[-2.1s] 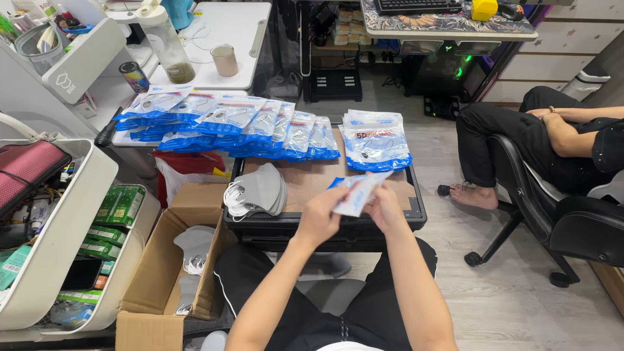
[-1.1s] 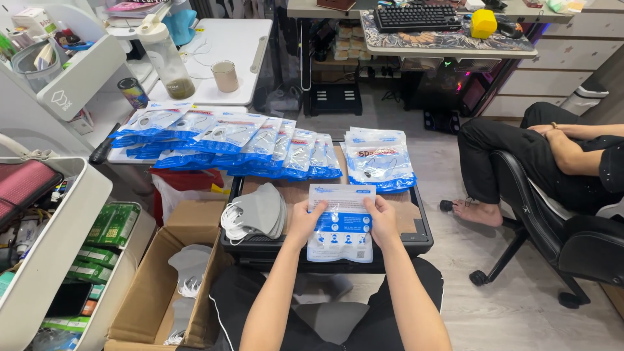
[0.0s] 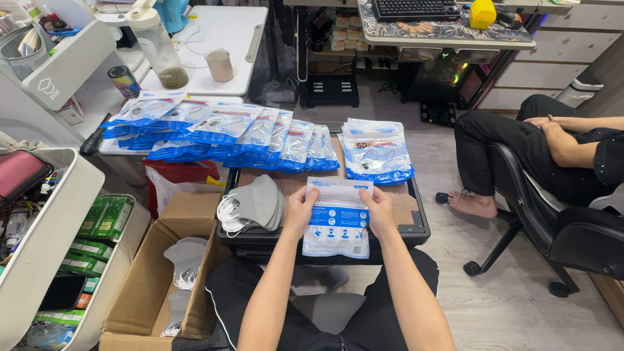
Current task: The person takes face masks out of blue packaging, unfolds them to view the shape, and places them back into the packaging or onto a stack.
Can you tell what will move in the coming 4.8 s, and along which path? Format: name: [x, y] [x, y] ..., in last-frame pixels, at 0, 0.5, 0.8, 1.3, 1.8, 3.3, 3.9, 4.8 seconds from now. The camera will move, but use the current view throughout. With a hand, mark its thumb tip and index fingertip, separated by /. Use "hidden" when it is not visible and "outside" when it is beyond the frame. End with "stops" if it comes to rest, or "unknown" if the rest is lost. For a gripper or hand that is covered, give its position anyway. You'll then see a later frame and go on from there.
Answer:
blue and white mask packet: [337, 217] [339, 220] [339, 222] [340, 224] [340, 226] [337, 241] [338, 239] [348, 194]
left hand: [320, 187]/[325, 193] [319, 187]/[325, 194] [321, 188]/[327, 195] [329, 196]/[328, 198] [333, 197]/[330, 198] [339, 213]/[336, 208] [339, 208]/[334, 209] [328, 213]/[326, 192]
right hand: [357, 188]/[354, 186] [357, 190]/[355, 186] [351, 195]/[352, 193] [348, 199]/[352, 197] [345, 201]/[351, 201] [341, 209]/[339, 206] [351, 208]/[352, 208] [363, 193]/[369, 177]

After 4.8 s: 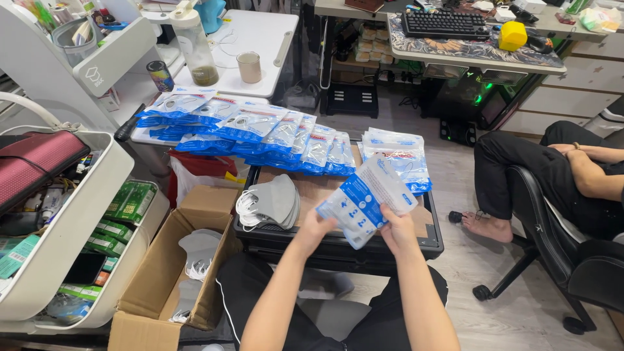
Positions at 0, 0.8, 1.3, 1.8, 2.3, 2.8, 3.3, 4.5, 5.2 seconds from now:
blue and white mask packet: [365, 201] [223, 114] stops
grey face mask: [272, 200] [272, 200] [272, 200] [276, 198] [302, 200] [350, 214] stops
left hand: [345, 217]/[344, 198] [219, 143]/[228, 116] [268, 169]/[270, 160] [285, 197]/[270, 177] [304, 189]/[304, 183] [355, 204]/[351, 198] [298, 175]/[298, 179] [286, 187]/[270, 186] [285, 188]/[270, 187]
right hand: [381, 202]/[387, 187] [372, 206]/[368, 201] [357, 208]/[354, 199] [351, 206]/[346, 198] [357, 201]/[347, 198] [350, 206]/[349, 204] stops

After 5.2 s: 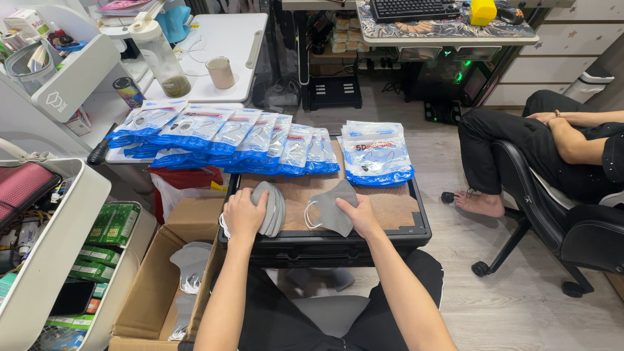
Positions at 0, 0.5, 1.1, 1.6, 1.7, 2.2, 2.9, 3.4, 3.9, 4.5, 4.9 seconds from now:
grey face mask: [332, 208] [332, 207] [334, 207] [345, 209] [348, 208] hidden hidden hidden hidden hidden hidden
grey face mask: [261, 206] [261, 205] [258, 203] [324, 210] [333, 209] [337, 207] [336, 209] stops
grey face mask: hidden hidden hidden [262, 207] [262, 207] [262, 207] [262, 207] [262, 207] [262, 207] [254, 205] [247, 210]
left hand: [267, 193]/[252, 193] [255, 191]/[252, 191] [247, 189]/[246, 188] [321, 194]/[316, 188] [327, 193]/[322, 189] [331, 190]/[332, 190] [332, 193]/[328, 197] [288, 183]/[283, 178] [271, 192]/[254, 188] [253, 192]/[253, 189] [239, 197]/[240, 196]
right hand: [337, 199]/[335, 196] [336, 198]/[335, 197] [337, 198]/[334, 197] [348, 188]/[337, 189] [353, 185]/[337, 186] [336, 201]/[337, 195] stops

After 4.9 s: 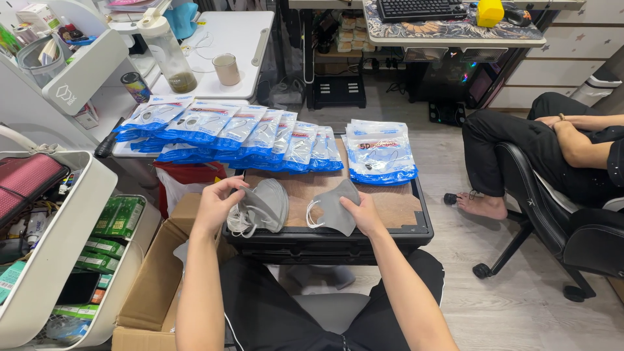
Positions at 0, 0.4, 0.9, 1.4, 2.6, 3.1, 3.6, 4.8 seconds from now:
grey face mask: [252, 206] [233, 196] [320, 206] [339, 206] [339, 206] [336, 206] stops
left hand: [244, 193]/[244, 191] [221, 174]/[223, 173] [323, 185]/[322, 178] [343, 188]/[337, 187] [341, 188]/[331, 185] [284, 188]/[274, 181] [250, 201]/[252, 187] [275, 193]/[268, 179]

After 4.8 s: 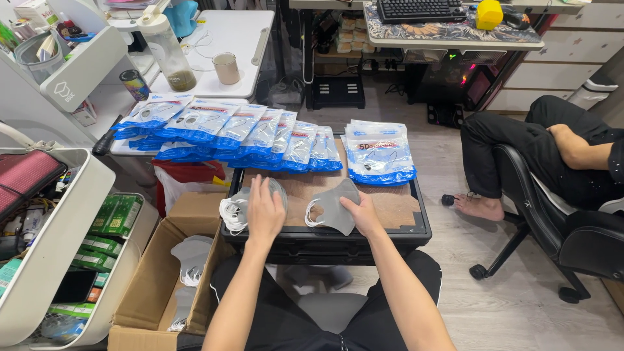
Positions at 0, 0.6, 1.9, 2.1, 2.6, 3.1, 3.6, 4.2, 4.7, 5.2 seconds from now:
grey face mask: [265, 203] [267, 200] [344, 205] [345, 206] [346, 205] [339, 205] [339, 205] [340, 204] [339, 205] hidden
grey face mask: hidden hidden [267, 198] [267, 198] [267, 198] [267, 198] [267, 198] [267, 198] [273, 196] [339, 207]
left hand: [275, 192]/[268, 179] [268, 197]/[253, 187] [342, 187]/[339, 186] [346, 189]/[341, 188] [351, 187]/[341, 185] [311, 179]/[312, 178] [268, 188]/[258, 183] [265, 188]/[256, 185] [261, 184]/[261, 183] [343, 190]/[338, 184]
right hand: [341, 198]/[339, 192] [339, 199]/[338, 193] [357, 185]/[343, 186] [345, 197]/[343, 193] [340, 201]/[341, 196] [344, 196]/[342, 190] [343, 195]/[342, 189] [343, 194]/[340, 188] [342, 196]/[340, 189] [347, 192]/[342, 189]

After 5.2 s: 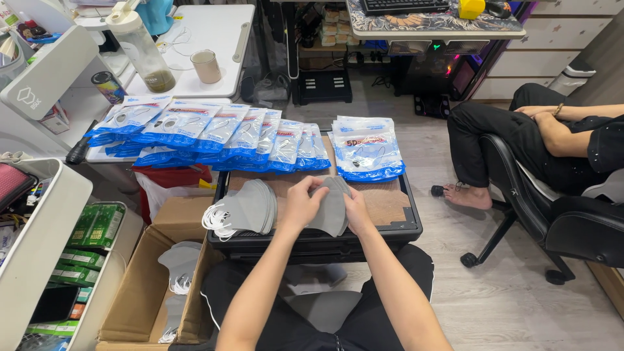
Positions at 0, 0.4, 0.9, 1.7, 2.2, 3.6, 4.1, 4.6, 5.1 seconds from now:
grey face mask: [246, 206] [246, 206] [246, 206] [246, 206] [246, 206] [324, 209] [334, 205] stops
left hand: [330, 188]/[325, 183] [334, 188]/[329, 185] [338, 188]/[328, 183] [268, 177]/[269, 178] [254, 193]/[241, 185] [322, 191]/[321, 184] [333, 189]/[329, 184] [334, 188]/[330, 182] [335, 188]/[326, 185]
right hand: [334, 190]/[329, 187] [345, 183]/[331, 183] [331, 195]/[329, 186] [332, 195]/[330, 186] [332, 196]/[330, 185] [331, 194]/[329, 186] [344, 186]/[332, 186] [336, 193]/[330, 188] [333, 195]/[330, 185]

